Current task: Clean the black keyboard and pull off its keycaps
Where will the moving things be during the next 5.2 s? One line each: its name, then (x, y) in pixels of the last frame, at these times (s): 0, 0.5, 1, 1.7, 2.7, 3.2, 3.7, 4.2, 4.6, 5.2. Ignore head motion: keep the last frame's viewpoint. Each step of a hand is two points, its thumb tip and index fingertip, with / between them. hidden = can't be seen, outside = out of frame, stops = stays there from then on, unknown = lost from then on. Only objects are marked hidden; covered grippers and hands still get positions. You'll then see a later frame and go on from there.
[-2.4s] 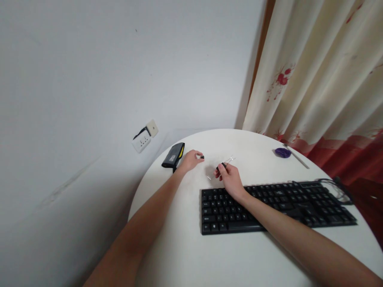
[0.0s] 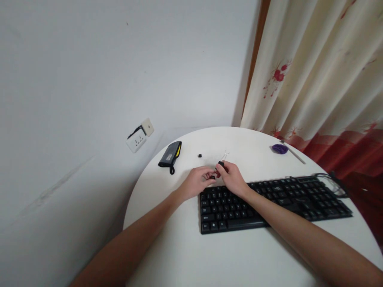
wire keycap puller with dark handle: (221, 164) (222, 163) (224, 162) (223, 162) (223, 162) (222, 162) (222, 162) (222, 162) (222, 163) (227, 157)
black keycap: (212, 177) (216, 176) (205, 157) stops
left hand: (216, 181)/(217, 176) (218, 178)/(220, 175) (206, 159)/(206, 157) (206, 158)/(205, 155) (208, 157)/(207, 156) (208, 158)/(208, 155) (207, 158)/(207, 155) (207, 158)/(206, 155) (208, 158)/(206, 155) (210, 160)/(214, 159)
right hand: (217, 165)/(217, 173) (219, 163)/(219, 171) (220, 161)/(218, 170) (219, 162)/(217, 171) (218, 162)/(217, 171) (218, 162)/(217, 172) (218, 162)/(217, 172) (218, 162)/(217, 172) (218, 162)/(217, 172) (222, 160)/(223, 167)

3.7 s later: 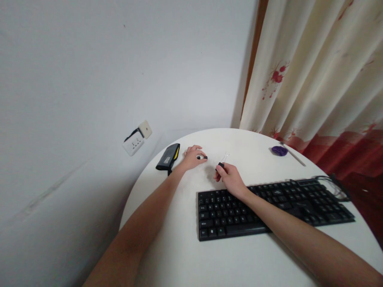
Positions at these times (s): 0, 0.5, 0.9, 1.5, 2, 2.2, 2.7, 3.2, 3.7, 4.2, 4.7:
wire keycap puller with dark handle: (221, 165) (220, 165) (221, 166) (226, 161) (219, 177) (217, 186) (222, 171) (227, 166) (228, 166) stops
black keycap: hidden hidden hidden hidden hidden hidden hidden (218, 179) (221, 180) (211, 161) (211, 158)
left hand: (206, 160)/(205, 158) (206, 160)/(205, 157) (206, 160)/(205, 157) (209, 163)/(213, 162) (218, 197)/(218, 192) (218, 195)/(216, 193) (221, 194)/(221, 190) (218, 183)/(222, 174) (221, 183)/(225, 179) (212, 164)/(212, 160) (213, 160)/(212, 156)
right hand: (217, 166)/(215, 175) (217, 165)/(215, 176) (217, 166)/(215, 175) (220, 164)/(222, 170) (216, 182)/(221, 188) (215, 188)/(220, 193) (219, 174)/(222, 183) (223, 168)/(222, 174) (225, 167)/(223, 175) (228, 163)/(225, 172) (227, 164)/(225, 173)

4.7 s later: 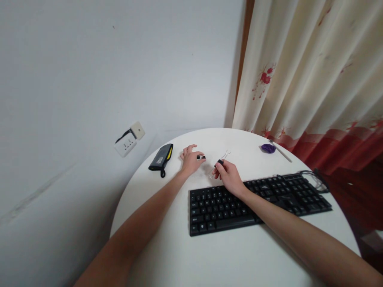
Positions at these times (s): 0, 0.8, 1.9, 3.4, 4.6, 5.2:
wire keycap puller with dark handle: (220, 163) (220, 163) (218, 167) (214, 173) (219, 167) (219, 166)
left hand: (205, 160)/(204, 155) (204, 159)/(204, 155) (202, 158)/(205, 157) (217, 191)/(216, 189) (215, 181)/(218, 176) (213, 174)/(217, 172)
right hand: (217, 162)/(215, 171) (216, 163)/(215, 171) (214, 167)/(215, 176) (213, 175)/(216, 183) (217, 167)/(218, 175) (217, 166)/(214, 172)

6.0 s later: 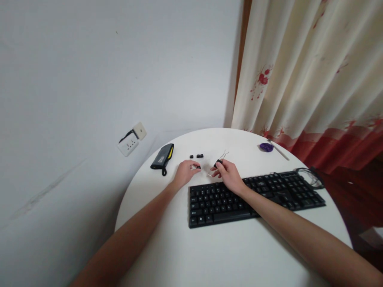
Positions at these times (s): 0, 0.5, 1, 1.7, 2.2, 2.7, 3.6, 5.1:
wire keycap puller with dark handle: (218, 163) (217, 163) (218, 164) (218, 163) (218, 164) (218, 164) (227, 156) (211, 171)
black keyboard: (258, 199) (258, 199) (258, 199) (258, 199) (258, 199) (258, 199) (256, 198) (248, 200)
black keycap: (199, 167) (207, 160) (206, 155) stops
left hand: (200, 169)/(201, 167) (208, 162)/(207, 158) (207, 158)/(206, 153) (206, 158)/(205, 154) (203, 158)/(202, 153) (203, 157)/(201, 151) (220, 220)/(218, 185) (212, 186)/(213, 184)
right hand: (217, 162)/(214, 168) (216, 163)/(213, 168) (216, 163)/(213, 170) (216, 164)/(213, 171) (216, 163)/(213, 171) (216, 164)/(213, 171) (226, 154)/(223, 162) (210, 173)/(213, 180)

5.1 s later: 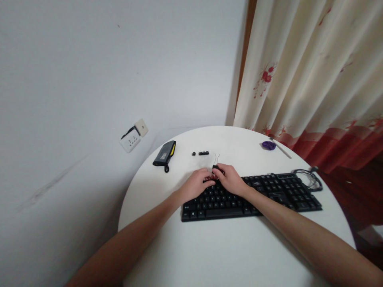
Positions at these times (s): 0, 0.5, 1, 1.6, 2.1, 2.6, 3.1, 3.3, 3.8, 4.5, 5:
wire keycap puller with dark handle: (215, 167) (220, 162) (221, 162) (223, 161) (226, 159) (226, 159) (226, 160) (225, 159) (226, 160) (225, 160) (231, 157)
black keycap: hidden (213, 174) (216, 174) (217, 173) (212, 154) stops
left hand: (215, 183)/(216, 181) (215, 178)/(218, 171) (216, 178)/(221, 173) (218, 173)/(220, 169) (213, 156)/(214, 154) (212, 154)/(212, 150) (211, 154)/(213, 151) (210, 154)/(213, 151) (209, 154)/(213, 152) (209, 155)/(214, 150) (202, 151)/(208, 149)
right hand: (214, 169)/(216, 177) (218, 164)/(217, 171) (220, 163)/(219, 170) (222, 161)/(222, 169) (225, 157)/(223, 165) (224, 158)/(222, 167) (224, 158)/(223, 167) (224, 158)/(223, 167) (224, 158)/(223, 167) (223, 159)/(222, 168) (230, 157)/(227, 166)

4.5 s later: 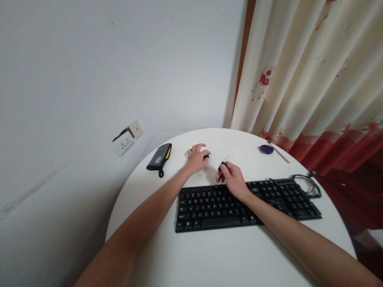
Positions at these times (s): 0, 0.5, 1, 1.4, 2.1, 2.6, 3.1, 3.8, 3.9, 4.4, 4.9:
wire keycap puller with dark handle: (223, 165) (229, 163) (224, 170) (220, 174) (220, 174) (222, 169) (224, 167) (229, 164) stops
black keycap: hidden hidden hidden hidden hidden (216, 184) (218, 179) (214, 165) (213, 160) (213, 156) (214, 155)
left hand: (206, 158)/(211, 154) (198, 156)/(205, 153) (208, 181)/(216, 182) (216, 187)/(220, 186) (218, 189)/(217, 189) (219, 187)/(220, 184) (218, 184)/(222, 180) (216, 168)/(216, 165) (214, 164)/(214, 161) (214, 159)/(213, 156) (215, 158)/(214, 155)
right hand: (221, 164)/(220, 173) (227, 162)/(225, 171) (222, 171)/(222, 179) (219, 176)/(221, 184) (217, 177)/(220, 184) (219, 170)/(221, 179) (222, 168)/(221, 176) (226, 164)/(223, 172) stops

